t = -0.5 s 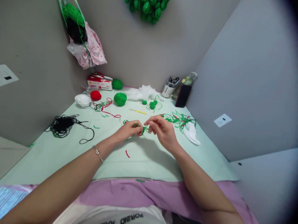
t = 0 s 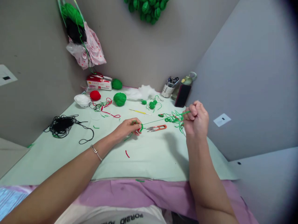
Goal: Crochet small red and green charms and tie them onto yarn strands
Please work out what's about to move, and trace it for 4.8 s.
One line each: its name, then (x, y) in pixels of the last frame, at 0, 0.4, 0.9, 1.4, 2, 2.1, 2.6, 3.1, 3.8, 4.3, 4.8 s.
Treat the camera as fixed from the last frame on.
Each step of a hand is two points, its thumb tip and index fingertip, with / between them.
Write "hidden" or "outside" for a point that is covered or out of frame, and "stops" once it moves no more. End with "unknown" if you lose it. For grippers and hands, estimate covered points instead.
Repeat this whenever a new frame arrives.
small red and green crochet charm: (140, 129) (141, 127) (141, 126) (142, 125) (142, 126) (143, 126) (143, 128) (143, 131) (139, 129) (138, 127) (140, 121)
thin metal yarn needle: (192, 104) (155, 115) (148, 123) (147, 123) (147, 123) (147, 123) hidden hidden hidden (192, 99) (149, 115)
left hand: (143, 126)/(141, 127) (143, 124)/(144, 125) (143, 123)/(145, 124) (143, 123)/(145, 124) (143, 123)/(144, 123) (143, 123)/(143, 122) (145, 126)/(143, 125) (145, 128)/(143, 126) (142, 127)/(139, 126) (141, 124)/(139, 124) (141, 120)/(140, 120)
right hand: (194, 101)/(194, 106) (158, 116)/(157, 116) (152, 122)/(147, 125) (152, 123)/(148, 125) (149, 123)/(147, 124) (148, 123)/(147, 125) (149, 126)/(144, 123) (145, 126)/(142, 127) (155, 117)/(154, 121) (191, 101)/(187, 105) (153, 118)/(152, 119)

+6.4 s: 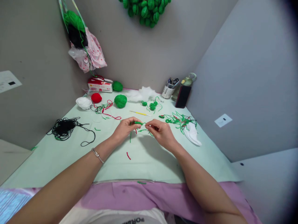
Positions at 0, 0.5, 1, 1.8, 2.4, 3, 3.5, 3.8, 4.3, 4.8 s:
small red and green crochet charm: (138, 123) (138, 123) (139, 124) (141, 127) (144, 135) (145, 133) (137, 124) (137, 123) (140, 126) (141, 126)
red thread snips: (156, 130) (156, 130) (156, 130) (156, 130) (156, 130) (156, 130) (153, 125) (146, 121) (146, 127) (146, 128)
left hand: (142, 126)/(142, 124) (142, 125)/(142, 123) (143, 127)/(143, 125) (144, 130)/(144, 130) (147, 138)/(147, 138) (146, 132)/(146, 134) (140, 123)/(140, 119) (140, 124)/(139, 117) (143, 128)/(142, 120) (142, 128)/(142, 120)
right hand: (148, 127)/(146, 129) (148, 126)/(147, 128) (146, 127)/(145, 129) (146, 126)/(142, 125) (150, 118)/(151, 122) (165, 110)/(165, 109) (157, 127)/(156, 128) (149, 122)/(145, 125) (145, 126)/(147, 133) (145, 125)/(146, 132)

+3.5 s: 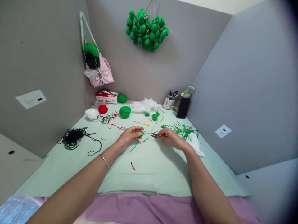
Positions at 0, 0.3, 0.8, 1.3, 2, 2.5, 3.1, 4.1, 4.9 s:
small red and green crochet charm: (141, 134) (141, 133) (144, 136) (144, 136) (145, 138) (138, 131) (117, 127) stops
small red and green crochet charm: hidden hidden hidden hidden hidden hidden (139, 136) (144, 140) (150, 136)
red thread snips: (157, 136) (150, 132) (150, 137) (150, 138) (149, 139) (153, 152) stops
left hand: (144, 133)/(144, 130) (145, 134)/(144, 127) (147, 138)/(146, 131) (146, 138)/(146, 130) (148, 141)/(148, 133) (139, 131)/(140, 126) (143, 136)/(146, 131) (148, 136)/(147, 140) (150, 136)/(149, 142)
right hand: (160, 138)/(159, 138) (153, 133)/(149, 135) (149, 136)/(151, 143) (149, 136)/(150, 142) (149, 137)/(149, 144) (154, 133)/(150, 133) (150, 135)/(149, 136) (149, 135)/(146, 134) (152, 131)/(148, 132)

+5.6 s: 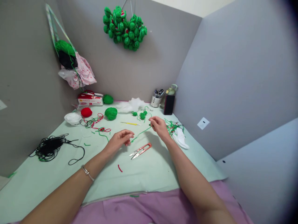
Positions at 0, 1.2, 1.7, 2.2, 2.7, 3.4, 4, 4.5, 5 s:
small red and green crochet charm: (131, 140) (130, 132) (131, 133) (131, 134) (130, 133) (125, 135) (131, 133) (130, 135) (129, 135)
left hand: (133, 134)/(134, 135) (132, 133)/(129, 134) (133, 134)/(130, 135) (132, 135)/(131, 134) (132, 134)/(131, 134) (129, 136)/(122, 137) (132, 135)/(128, 135) (133, 137)/(132, 135) (133, 137)/(132, 135)
right hand: (150, 120)/(148, 121) (139, 129)/(135, 126) (133, 135)/(132, 134) (133, 134)/(135, 136) (136, 133)/(132, 132) (134, 135)/(135, 136) (135, 133)/(134, 134) (137, 133)/(134, 129) (139, 132)/(136, 134)

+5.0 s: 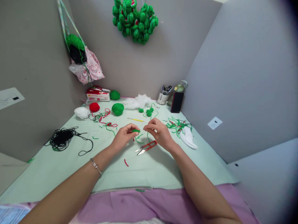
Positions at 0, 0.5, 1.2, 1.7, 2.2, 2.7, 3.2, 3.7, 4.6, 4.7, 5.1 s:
small red and green crochet charm: (136, 131) (137, 132) (136, 131) (134, 130) (131, 126) (129, 125) (138, 129) (137, 131) (136, 134) (137, 132) (139, 131)
left hand: (140, 133)/(139, 131) (140, 135)/(141, 133) (140, 132)/(139, 132) (138, 132)/(136, 131) (135, 127)/(133, 126) (133, 126)/(131, 124) (137, 129)/(137, 129) (139, 130)/(136, 132) (138, 129)/(138, 130) (138, 129)/(138, 129) (139, 131)/(139, 131)
right hand: (146, 129)/(143, 130) (147, 129)/(143, 131) (142, 133)/(137, 132) (140, 137)/(134, 139) (149, 127)/(149, 131) (159, 119)/(157, 120) (143, 130)/(139, 129) (141, 133)/(138, 131) (140, 134)/(136, 133) (141, 133)/(137, 132) (140, 132)/(141, 130)

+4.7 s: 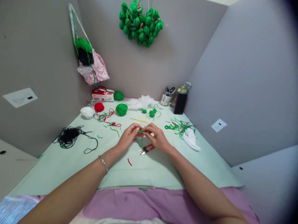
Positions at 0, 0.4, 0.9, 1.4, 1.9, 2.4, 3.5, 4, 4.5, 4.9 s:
thin metal yarn needle: hidden hidden hidden hidden hidden hidden (170, 110) (150, 128) (149, 129) (148, 132)
left hand: (142, 129)/(142, 129) (143, 131)/(143, 132) (144, 132)/(143, 129) (143, 132)/(142, 131) (143, 131)/(142, 130) (142, 131)/(142, 130) (142, 129)/(140, 128) (143, 132)/(145, 130) (143, 132)/(145, 131) (145, 134)/(146, 134)
right hand: (144, 133)/(141, 132) (144, 132)/(145, 130) (144, 132)/(143, 131) (144, 132)/(144, 132) (143, 130)/(144, 132) (143, 132)/(145, 135) (171, 114)/(168, 112) (153, 128)/(150, 128) (152, 128)/(149, 130) (151, 131)/(148, 133)

